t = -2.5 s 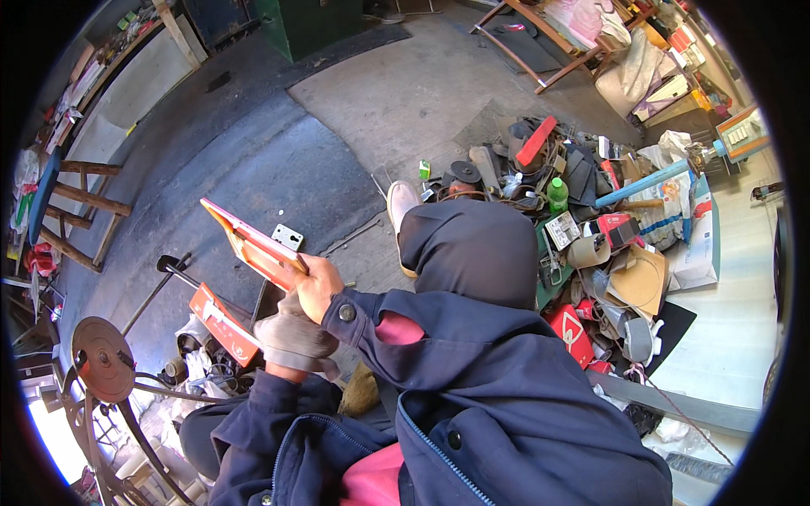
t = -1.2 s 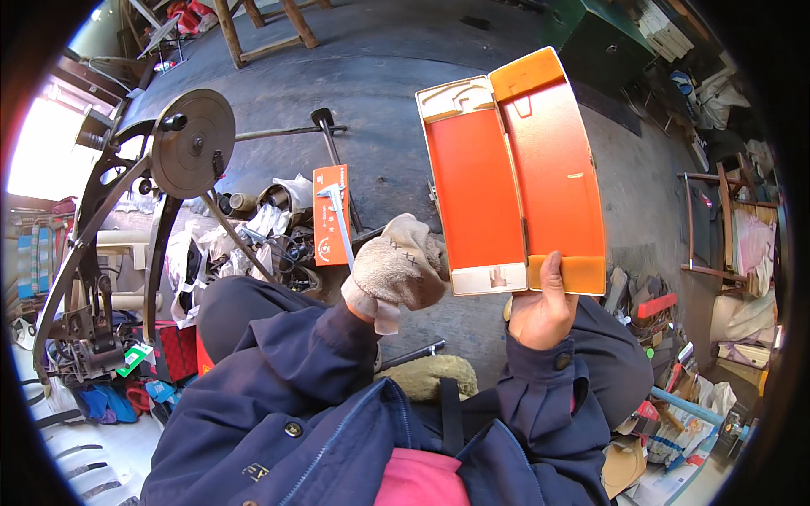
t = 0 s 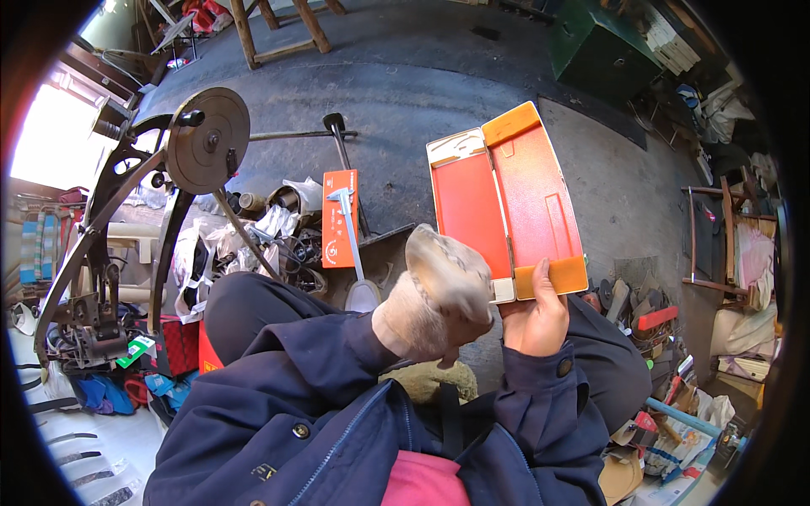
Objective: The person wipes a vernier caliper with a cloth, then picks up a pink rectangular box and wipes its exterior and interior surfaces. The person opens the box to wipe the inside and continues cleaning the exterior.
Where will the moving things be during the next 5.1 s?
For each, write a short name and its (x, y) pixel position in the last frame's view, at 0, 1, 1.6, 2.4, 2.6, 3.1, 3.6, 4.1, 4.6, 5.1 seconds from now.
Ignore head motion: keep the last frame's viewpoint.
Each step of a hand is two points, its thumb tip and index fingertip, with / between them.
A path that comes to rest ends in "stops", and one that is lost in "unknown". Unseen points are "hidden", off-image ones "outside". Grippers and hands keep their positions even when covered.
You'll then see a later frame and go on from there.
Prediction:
orange-pink hinged rectangular box: (504, 206) (484, 218) (487, 219) (489, 216) (485, 214) (484, 216) (487, 218) (485, 216) (483, 216) (526, 207)
beige wiping cloth: (437, 293) (441, 276) (444, 276) (436, 273) (431, 274) (436, 278) (435, 279) (439, 277) (437, 275) (392, 257)
left hand: (437, 330)/(458, 310) (473, 300)/(481, 275) (475, 293)/(474, 284) (477, 294)/(474, 276) (452, 297)/(448, 285) (463, 311)/(455, 293) (452, 321)/(451, 297) (458, 320)/(467, 293) (467, 283)/(464, 274) (422, 266)/(423, 260)
right hand: (547, 260)/(536, 240) (520, 263)/(511, 243) (519, 264)/(511, 244) (524, 264)/(517, 241) (527, 262)/(515, 240) (523, 261)/(517, 239) (528, 261)/(518, 237) (521, 261)/(515, 239) (521, 261)/(513, 241) (565, 257)/(557, 233)

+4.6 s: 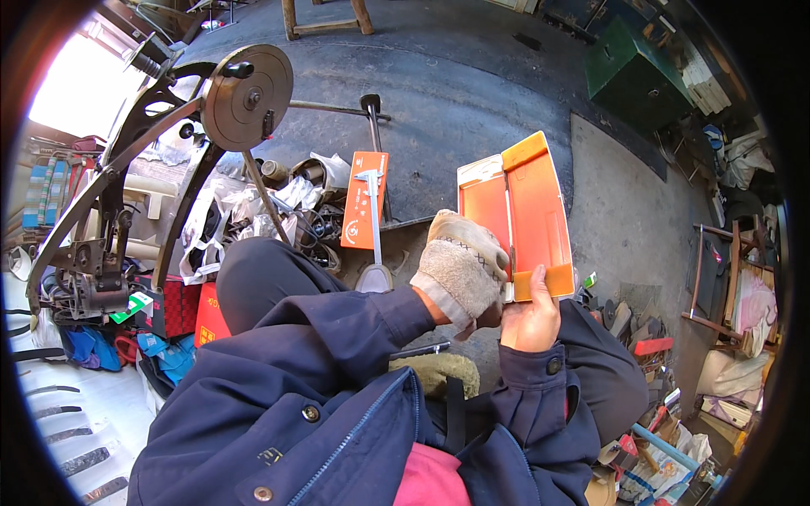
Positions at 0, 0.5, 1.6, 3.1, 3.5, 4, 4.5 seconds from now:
orange-pink hinged rectangular box: (515, 218) (558, 215) (535, 201) (524, 197) (525, 195) (542, 199) (539, 191)
beige wiping cloth: (462, 268) (420, 244) (459, 278) (453, 269) (457, 272) (471, 263) (466, 258)
left hand: (490, 280)/(488, 271) (448, 257)/(451, 251) (489, 274)/(480, 260) (489, 285)/(475, 268) (495, 289)/(479, 275) (501, 278)/(494, 260) (492, 289)/(481, 282)
right hand: (546, 266)/(540, 246) (588, 269)/(582, 245) (547, 274)/(552, 250) (534, 277)/(536, 254) (521, 288)/(535, 267) (525, 277)/(535, 262) (541, 266)/(532, 250)

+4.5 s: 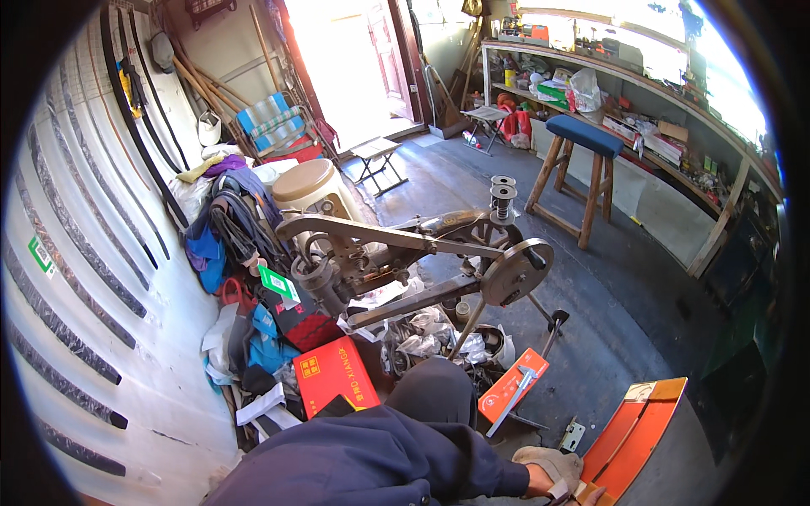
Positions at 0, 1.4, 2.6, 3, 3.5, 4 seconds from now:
orange-pink hinged rectangular box: (629, 443) (626, 454) (626, 448) (610, 459) (591, 455) (588, 454)
beige wiping cloth: (552, 466) (546, 470) (554, 460) (549, 449) (554, 416) (545, 441)
left hand: (552, 494)/(548, 486) (539, 490)/(547, 483) (559, 468)/(569, 457) (559, 469)/(563, 463) (564, 427)/(572, 423) (568, 443)/(571, 436)
right hand: (599, 490)/(599, 479) (615, 497)/(623, 484) (605, 496)/(618, 485) (574, 487)/(595, 478) (566, 490)/(580, 477) (572, 493)/(582, 482)

